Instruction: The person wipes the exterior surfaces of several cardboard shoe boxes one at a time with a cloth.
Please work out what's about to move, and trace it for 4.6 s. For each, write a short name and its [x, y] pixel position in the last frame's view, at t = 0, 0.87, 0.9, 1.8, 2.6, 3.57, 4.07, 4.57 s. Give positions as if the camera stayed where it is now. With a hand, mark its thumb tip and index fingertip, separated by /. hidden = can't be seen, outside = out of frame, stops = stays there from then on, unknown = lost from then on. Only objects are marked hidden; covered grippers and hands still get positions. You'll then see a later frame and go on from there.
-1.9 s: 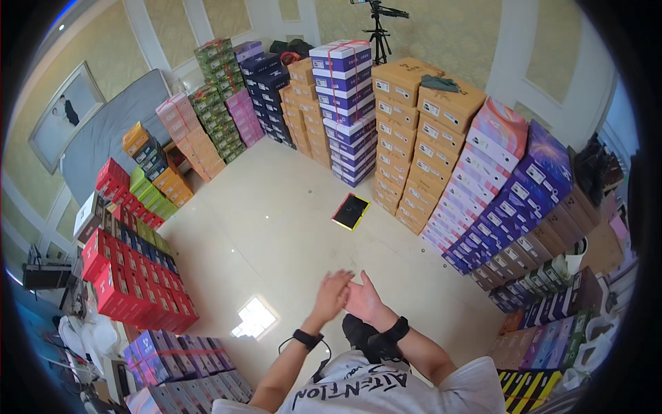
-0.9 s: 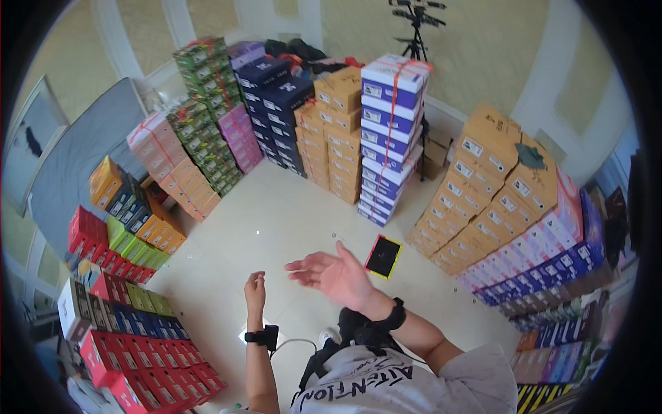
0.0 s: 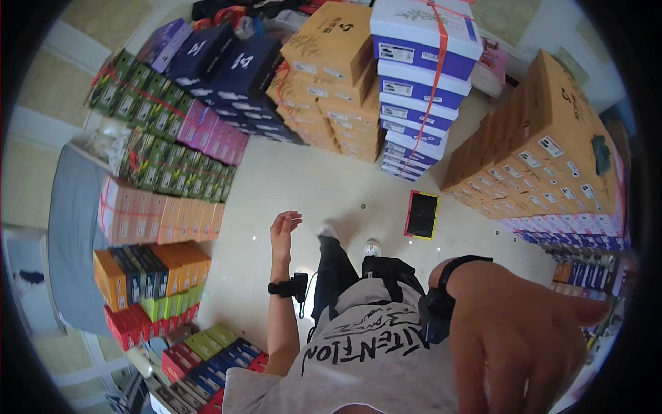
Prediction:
dark green cloth: [600, 155] [600, 155] [600, 155] [600, 155] [600, 155] [600, 155] [610, 183] [614, 145]
left hand: [288, 212]/[295, 210] [277, 59]/[280, 62] [278, 57]/[282, 60] [287, 53]/[293, 53] [308, 1]/[344, 6] [383, 7]/[385, 1] [337, 12]/[339, 8] [355, 10]/[359, 7]
right hand: [596, 340]/[532, 401] outside/[256, 13] outside/[265, 17] [358, 59]/[370, 61] [372, 75]/[381, 58] [577, 93]/[569, 87] [599, 183]/[600, 190] unknown

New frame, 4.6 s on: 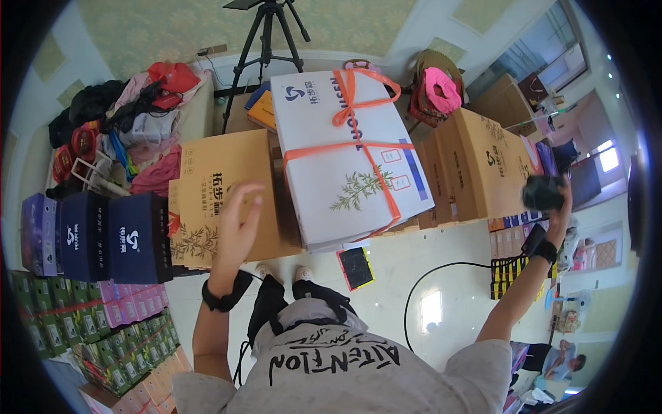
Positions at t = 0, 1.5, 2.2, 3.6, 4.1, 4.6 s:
dark green cloth: [542, 193] [333, 172] [407, 163] [453, 231] [393, 121] [374, 122]
left hand: [258, 196]/[260, 186] [295, 154]/[291, 154] [295, 156]/[291, 156] [294, 155]/[290, 148] [347, 168]/[355, 144] [340, 147]/[340, 138]
right hand: [560, 189]/[563, 173] [327, 201]/[317, 169] [418, 177]/[405, 150] [475, 225]/[472, 202] [412, 139]/[387, 122] [388, 138]/[361, 134]

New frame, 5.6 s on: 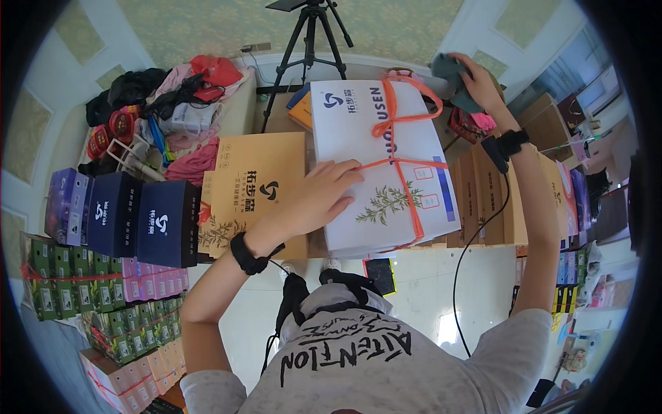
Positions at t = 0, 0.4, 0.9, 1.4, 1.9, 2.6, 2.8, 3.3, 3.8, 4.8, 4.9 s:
dark green cloth: [453, 79] [329, 135] [333, 80] [360, 68] [318, 219] [258, 110] [347, 153] [348, 82] [257, 162] [389, 226] [378, 224]
left hand: [348, 197]/[363, 177] [342, 196]/[354, 181] [351, 202]/[360, 184] [356, 205]/[362, 187] [302, 185]/[321, 176] [279, 125]/[288, 117] [346, 171]/[359, 150] [341, 92]/[347, 79] [236, 124]/[255, 126] [373, 198]/[378, 163] [372, 198]/[378, 164]
right hand: [461, 72]/[447, 52] [340, 160]/[311, 152] [355, 88]/[324, 79] [377, 55]/[362, 43] [341, 233]/[344, 176] [340, 207]/[350, 176] [341, 209]/[352, 180] [339, 196]/[345, 176] [345, 210]/[353, 188] [368, 252]/[383, 233] [358, 252]/[369, 233]

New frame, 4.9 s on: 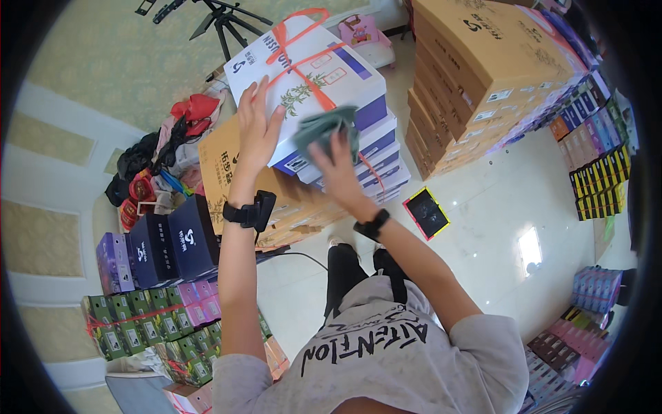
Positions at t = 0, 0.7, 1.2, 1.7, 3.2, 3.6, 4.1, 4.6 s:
dark green cloth: [326, 132] [350, 166] [421, 155] [374, 121] [392, 92] [398, 98] [403, 96] [399, 132]
left hand: [278, 105]/[263, 77] [291, 112]/[285, 89] [298, 104]/[290, 79] [295, 109]/[290, 89] [239, 121]/[251, 113] [244, 118]/[264, 113] [246, 135]/[263, 128] [270, 148]/[284, 143]
right hand: [327, 169]/[317, 142] [375, 167]/[364, 152] [423, 163]/[424, 141] [374, 135]/[372, 118] [389, 82]/[380, 67] [396, 75]/[381, 74] [405, 74]/[395, 70] [399, 108]/[393, 104]

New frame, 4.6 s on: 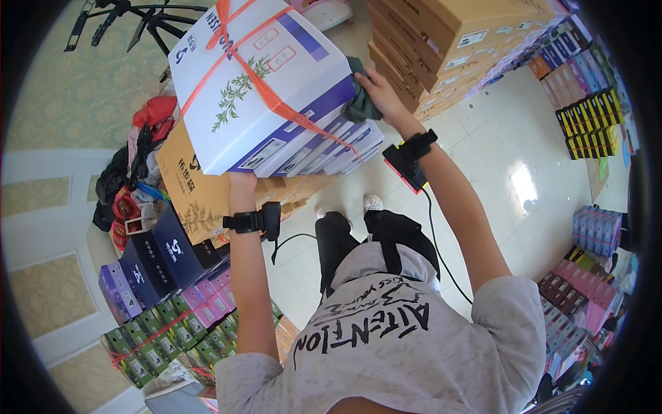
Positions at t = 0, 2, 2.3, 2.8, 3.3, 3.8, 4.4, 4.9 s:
dark green cloth: [361, 95] [366, 130] [378, 130] [397, 133] [421, 137] [380, 51] [365, 20] [339, 40]
left hand: [224, 143]/[239, 132] [298, 174]/[282, 165] [304, 169]/[289, 161] [292, 161]/[287, 160] [257, 172]/[250, 167] [309, 141]/[282, 72] [309, 151]/[279, 76] [306, 154]/[273, 80]
right hand: [356, 69]/[350, 65] [359, 98]/[351, 107] [366, 99]/[356, 107] [385, 119]/[379, 120] [440, 119]/[424, 115] [383, 91]/[392, 57] [381, 35]/[370, 28] [342, 42]/[330, 64]

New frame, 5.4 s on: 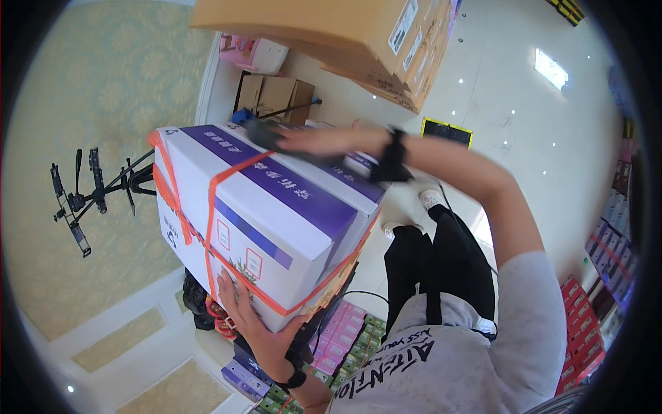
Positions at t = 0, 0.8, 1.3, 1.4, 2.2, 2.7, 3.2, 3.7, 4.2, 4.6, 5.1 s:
dark green cloth: [271, 136] [440, 187] [341, 349] [333, 344] [332, 373] [377, 324] [382, 310] [363, 339] [364, 350] [359, 357] [359, 372]
left hand: [312, 310]/[241, 278] [282, 310]/[241, 286] [328, 374]/[339, 328] [325, 352]/[340, 310] [329, 371]/[327, 358] [377, 331]/[376, 318] [378, 319]/[380, 314] [361, 345]/[360, 333] [361, 346]/[362, 338] [357, 349]/[357, 344] [353, 369]/[342, 364]
right hand: [278, 145]/[269, 138] [457, 171]/[438, 156] [369, 362]/[334, 330] [349, 367]/[319, 342] [356, 383]/[324, 379] [377, 315]/[368, 316] [385, 298]/[372, 298] [369, 333]/[356, 327] [364, 353]/[351, 353] [367, 363]/[352, 366] [359, 372]/[345, 373]

